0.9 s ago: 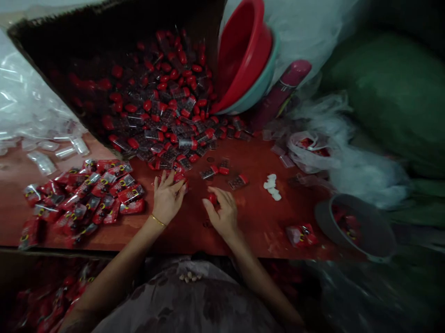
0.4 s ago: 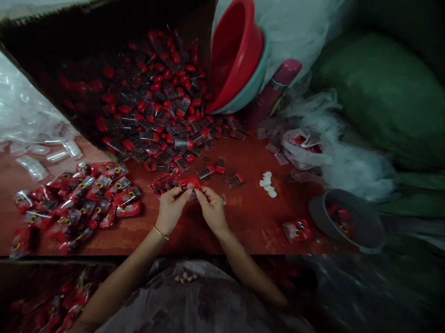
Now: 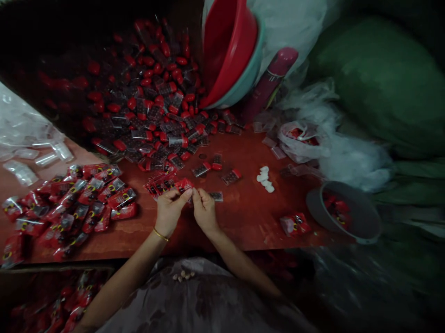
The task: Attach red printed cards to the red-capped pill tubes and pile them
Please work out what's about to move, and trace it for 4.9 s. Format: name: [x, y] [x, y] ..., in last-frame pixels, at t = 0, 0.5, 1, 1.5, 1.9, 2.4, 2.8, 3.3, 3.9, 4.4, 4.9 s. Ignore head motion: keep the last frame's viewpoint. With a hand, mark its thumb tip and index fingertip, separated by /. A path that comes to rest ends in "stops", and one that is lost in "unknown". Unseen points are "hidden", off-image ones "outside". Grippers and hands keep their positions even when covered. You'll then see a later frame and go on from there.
red printed card sleeve: [184, 187] [182, 186] [181, 189] [193, 202] [194, 196] [195, 203] [192, 200] hidden hidden hidden hidden
red-capped clear pill tube: [214, 196] [210, 197] [214, 203] [207, 220] [204, 211] [197, 206] [193, 202] hidden hidden hidden hidden
red-capped clear pill tube: [232, 177] [232, 177] [232, 177] [232, 177] [232, 177] [232, 177] [232, 177] [226, 182] [219, 189] stops
red printed card sleeve: hidden hidden hidden hidden hidden [171, 186] [171, 186] [171, 186] [173, 189] [174, 193] [181, 181]
left hand: [191, 191]/[189, 196] [182, 183]/[178, 187] [179, 185]/[177, 191] [192, 195]/[190, 199] [201, 202]/[195, 196] [197, 194]/[196, 197] [190, 193]/[192, 197] [108, 177]/[119, 179] [176, 190]/[176, 184] [176, 189]/[179, 187] [182, 188]/[181, 178]
right hand: [193, 190]/[193, 202] [211, 191]/[209, 185] [214, 207]/[212, 202] [211, 211]/[206, 214] [210, 206]/[205, 204] [203, 203]/[201, 198] [198, 203]/[197, 198] [209, 178]/[214, 172] [204, 198]/[205, 189] [188, 197]/[185, 195] [188, 188]/[185, 194]

